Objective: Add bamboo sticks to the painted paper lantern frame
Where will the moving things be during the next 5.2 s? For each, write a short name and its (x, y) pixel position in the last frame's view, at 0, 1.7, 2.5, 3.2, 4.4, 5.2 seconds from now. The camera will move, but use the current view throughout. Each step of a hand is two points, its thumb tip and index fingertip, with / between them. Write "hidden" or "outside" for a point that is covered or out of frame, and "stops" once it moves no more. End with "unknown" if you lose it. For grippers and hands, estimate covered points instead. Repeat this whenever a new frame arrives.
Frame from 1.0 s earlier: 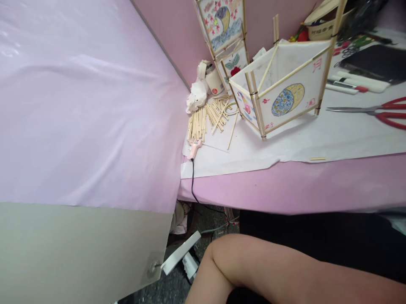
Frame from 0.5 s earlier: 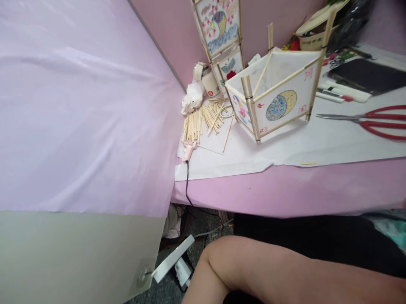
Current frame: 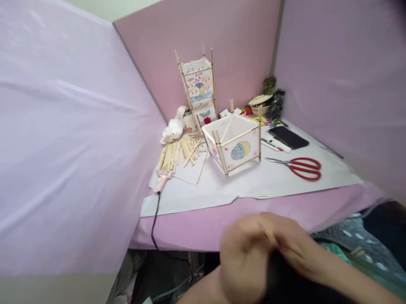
bamboo stick: (270, 235) (240, 227) (243, 206) (222, 75) (225, 118) (226, 125)
left hand: (260, 229)/(263, 225) (243, 197)/(246, 193) (229, 193)/(218, 181) (205, 126)/(202, 124) (205, 124)/(207, 123) (204, 126)/(205, 125)

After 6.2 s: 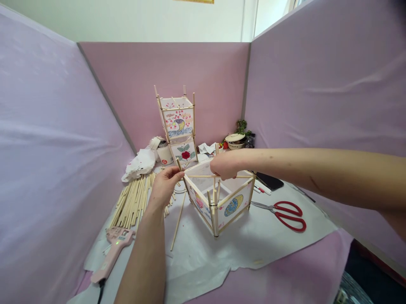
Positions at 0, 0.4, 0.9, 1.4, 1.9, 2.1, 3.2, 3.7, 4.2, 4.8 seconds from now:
short painted paper lantern frame: (218, 197) (218, 196) (219, 196) (221, 196) (219, 203) (218, 206) (217, 204) (222, 207) (221, 206) (227, 215)
bamboo stick: (219, 177) (218, 174) (219, 173) (219, 167) (210, 160) (210, 169) (210, 150) (211, 128) (192, 155) (192, 183)
bamboo stick: (218, 189) (218, 189) (218, 189) (218, 189) (218, 189) (218, 189) (222, 189) (216, 157) (220, 168) (228, 190)
left hand: (185, 173)/(184, 170) (185, 174)/(184, 171) (186, 174)/(185, 172) (188, 173)/(188, 171) (191, 177)/(190, 175) (190, 181)/(191, 178) (189, 183)/(196, 178) (192, 182)/(197, 180) (192, 181)/(196, 178) (199, 192)/(198, 185)
right hand: (229, 176)/(227, 179) (229, 174)/(224, 177) (225, 174)/(224, 176) (228, 168)/(228, 169) (215, 172)/(222, 174) (217, 182)/(219, 182) (214, 167)/(217, 165) (209, 141)/(209, 140) (209, 160)/(208, 162) (211, 183)/(212, 184)

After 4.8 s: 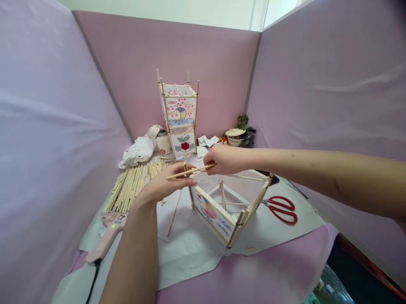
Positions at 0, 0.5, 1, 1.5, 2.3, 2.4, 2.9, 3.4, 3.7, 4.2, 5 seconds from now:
short painted paper lantern frame: (226, 203) (227, 202) (231, 203) (233, 202) (240, 203) (238, 203) (234, 204) (230, 205) stops
bamboo stick: (192, 171) (192, 173) (196, 172) (197, 172) (307, 160) (298, 167) (296, 173) (295, 174) (291, 177) (318, 172) (303, 200)
bamboo stick: (233, 176) (233, 179) (240, 180) (241, 179) (264, 180) (266, 180) (255, 180) (254, 180) (251, 181) (253, 181) (227, 183)
left hand: (199, 180)/(199, 174) (193, 179)/(195, 177) (199, 177)/(201, 173) (192, 179)/(187, 167) (263, 175)/(256, 180) (262, 179)/(256, 186) (265, 183)/(272, 189) (265, 182)/(271, 188) (266, 182)/(270, 188) (254, 180)/(251, 176) (206, 177)/(211, 176)
right hand: (212, 173)/(213, 173) (212, 179)/(214, 181) (215, 179)/(215, 182) (215, 179)/(216, 181) (287, 174)/(281, 165) (279, 181)/(274, 172) (279, 181)/(272, 178) (276, 183)/(267, 178) (275, 183)/(267, 179) (308, 182)/(297, 171) (263, 175)/(254, 178)

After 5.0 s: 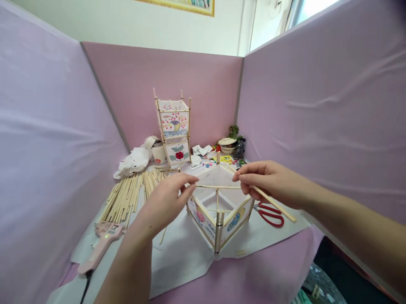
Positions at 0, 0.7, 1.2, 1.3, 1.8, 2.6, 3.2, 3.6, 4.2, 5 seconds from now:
bamboo stick: (269, 199) (241, 198) (230, 199) (229, 198) (220, 198) (204, 188) (206, 187) (207, 185) (207, 185) (210, 184)
left hand: (193, 183)/(198, 182) (199, 212)/(215, 209) (219, 234)/(218, 229) (224, 235)/(219, 230) (230, 222)/(222, 234) (207, 223)/(201, 221) (206, 221)/(196, 226) (205, 222)/(195, 227) (204, 223)/(196, 223) (202, 223)/(203, 219)
right hand: (238, 180)/(232, 183) (216, 186)/(216, 188) (214, 188)/(212, 189) (216, 187)/(212, 188) (214, 189)/(215, 185) (204, 209)/(205, 214) (207, 208)/(209, 213) (211, 206)/(208, 209) stops

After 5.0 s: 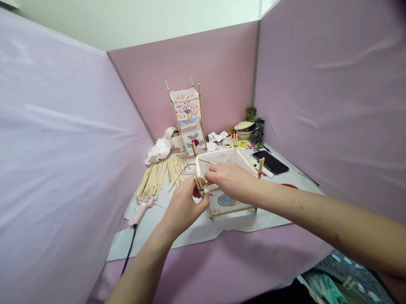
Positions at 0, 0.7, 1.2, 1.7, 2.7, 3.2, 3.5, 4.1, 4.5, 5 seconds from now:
short painted paper lantern frame: (228, 185) (227, 184) (226, 184) (212, 174) (213, 177) (213, 176) (212, 177) (212, 172) (213, 172) (215, 174)
bamboo stick: (221, 166) (221, 167) (211, 162) stops
left hand: (205, 194)/(206, 191) (205, 191)/(206, 184) (207, 202)/(197, 190) (194, 194)/(195, 194) (195, 198)/(196, 190) (196, 200)/(196, 191) (195, 199)/(195, 195) (200, 202)/(197, 192) (198, 205)/(195, 196) (201, 206)/(200, 200)
right hand: (215, 182)/(211, 184) (215, 181)/(207, 181) (286, 147)/(278, 148) (242, 175)/(234, 170) (247, 190)/(241, 186) (247, 193)/(241, 191) (240, 208)/(239, 202) (241, 200)/(241, 194) (240, 199)/(241, 194) (245, 198)/(243, 196)

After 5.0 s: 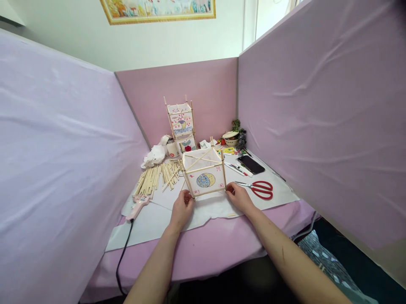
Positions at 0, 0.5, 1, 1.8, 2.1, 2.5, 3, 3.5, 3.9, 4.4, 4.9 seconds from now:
left hand: (192, 199)/(191, 194) (197, 202)/(196, 197) (189, 196)/(190, 197) (187, 176)/(191, 167) (191, 176)/(196, 169) (191, 176)/(195, 170) (175, 168)/(182, 158) (185, 164)/(187, 157) stops
right hand: (228, 192)/(227, 190) (231, 191)/(229, 190) (231, 192)/(229, 189) (221, 153)/(219, 149) (222, 158)/(218, 159) (223, 159)/(218, 162) (228, 153)/(220, 154) (215, 154)/(212, 153) (218, 156)/(214, 154) (218, 157)/(215, 154) (220, 153)/(217, 151)

